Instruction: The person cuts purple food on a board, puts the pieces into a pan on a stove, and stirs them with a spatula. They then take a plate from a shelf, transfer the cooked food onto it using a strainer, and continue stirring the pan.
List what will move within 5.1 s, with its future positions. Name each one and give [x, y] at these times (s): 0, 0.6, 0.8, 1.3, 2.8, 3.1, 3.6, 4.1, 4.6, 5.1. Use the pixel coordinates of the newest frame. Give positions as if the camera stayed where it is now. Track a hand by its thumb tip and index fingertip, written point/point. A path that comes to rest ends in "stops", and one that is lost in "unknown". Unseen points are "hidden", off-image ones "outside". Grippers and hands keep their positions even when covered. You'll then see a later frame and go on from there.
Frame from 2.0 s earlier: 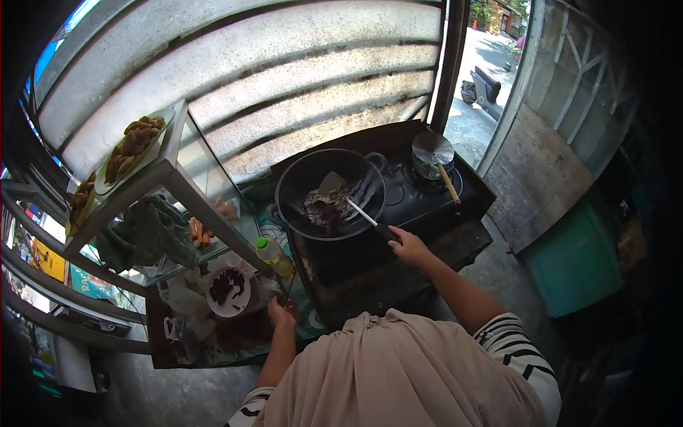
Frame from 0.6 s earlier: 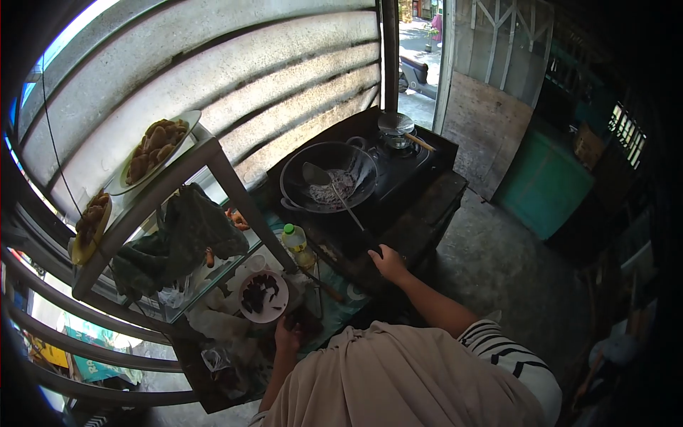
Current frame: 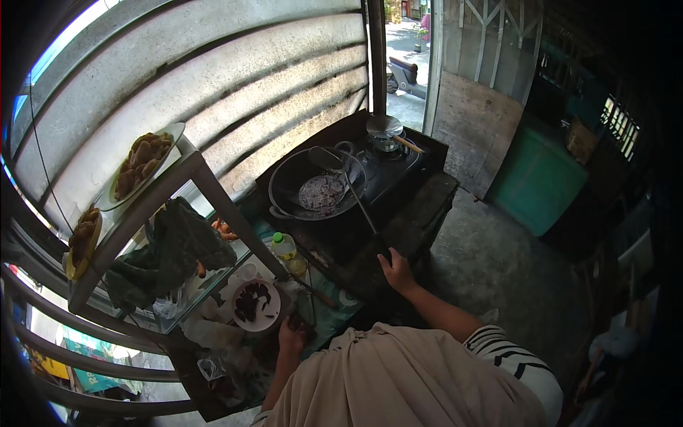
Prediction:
metal spatula with black handle: [352, 192] [372, 178] [366, 168] [358, 185] [351, 179] [346, 177] [352, 166] [352, 174] [358, 163] [351, 163]
left hand: [286, 318]/[290, 315] [306, 292]/[309, 290] [310, 290]/[313, 287] [326, 326]/[326, 321] [327, 323]/[326, 319] [326, 322]/[325, 318] stops
right hand: [380, 255]/[389, 248] [396, 223]/[399, 225] [395, 199]/[397, 204] [403, 185]/[404, 189] [392, 179]/[395, 177] [388, 178]/[389, 176] [393, 169]/[393, 169] [394, 175]/[394, 173] [388, 172]/[386, 175] [386, 166]/[385, 170]

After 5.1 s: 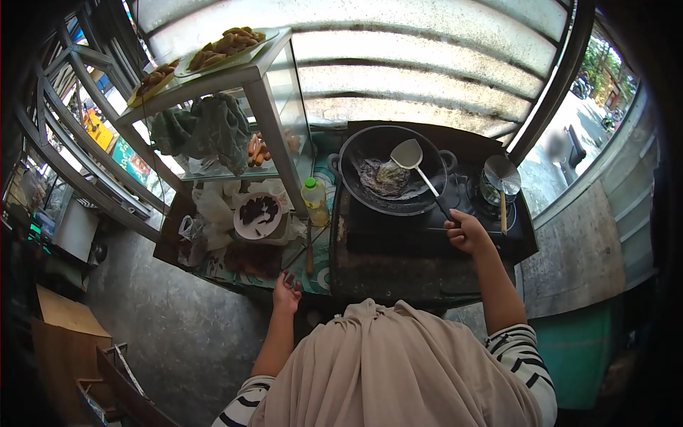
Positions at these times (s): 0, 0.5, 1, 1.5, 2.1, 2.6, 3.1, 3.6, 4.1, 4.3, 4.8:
metal spatula with black handle: [424, 178] [419, 180] [415, 186] [412, 196] [425, 177] [398, 197] [399, 183] [413, 178] [403, 183] [402, 183] [411, 175]
right hand: [452, 211]/[449, 214] [446, 216]/[444, 214] [443, 220]/[442, 217] [437, 222]/[436, 222] [443, 221]/[441, 217] [431, 223]/[433, 224] [427, 225]/[423, 220] [432, 227]/[429, 217] [423, 235]/[423, 220] [424, 235]/[425, 221] [435, 222]/[438, 202]

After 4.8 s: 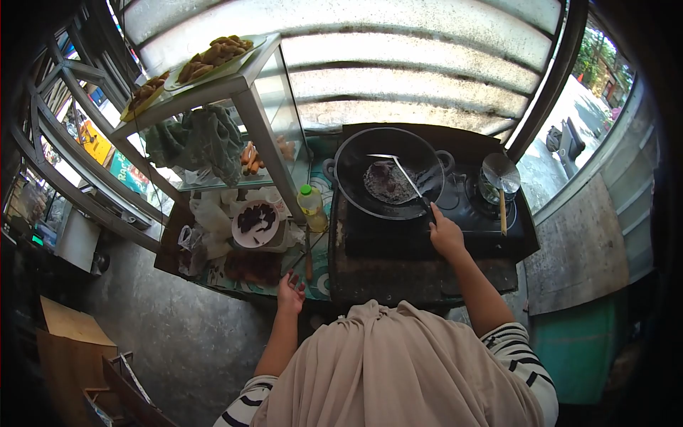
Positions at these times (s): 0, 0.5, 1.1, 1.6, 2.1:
metal spatula with black handle: [407, 178] [412, 180] [404, 189] [402, 193] [397, 200]
right hand: [433, 226]/[436, 205] [442, 229]/[440, 206] [429, 240]/[429, 218] [424, 248]/[427, 224] [371, 281]/[374, 278]

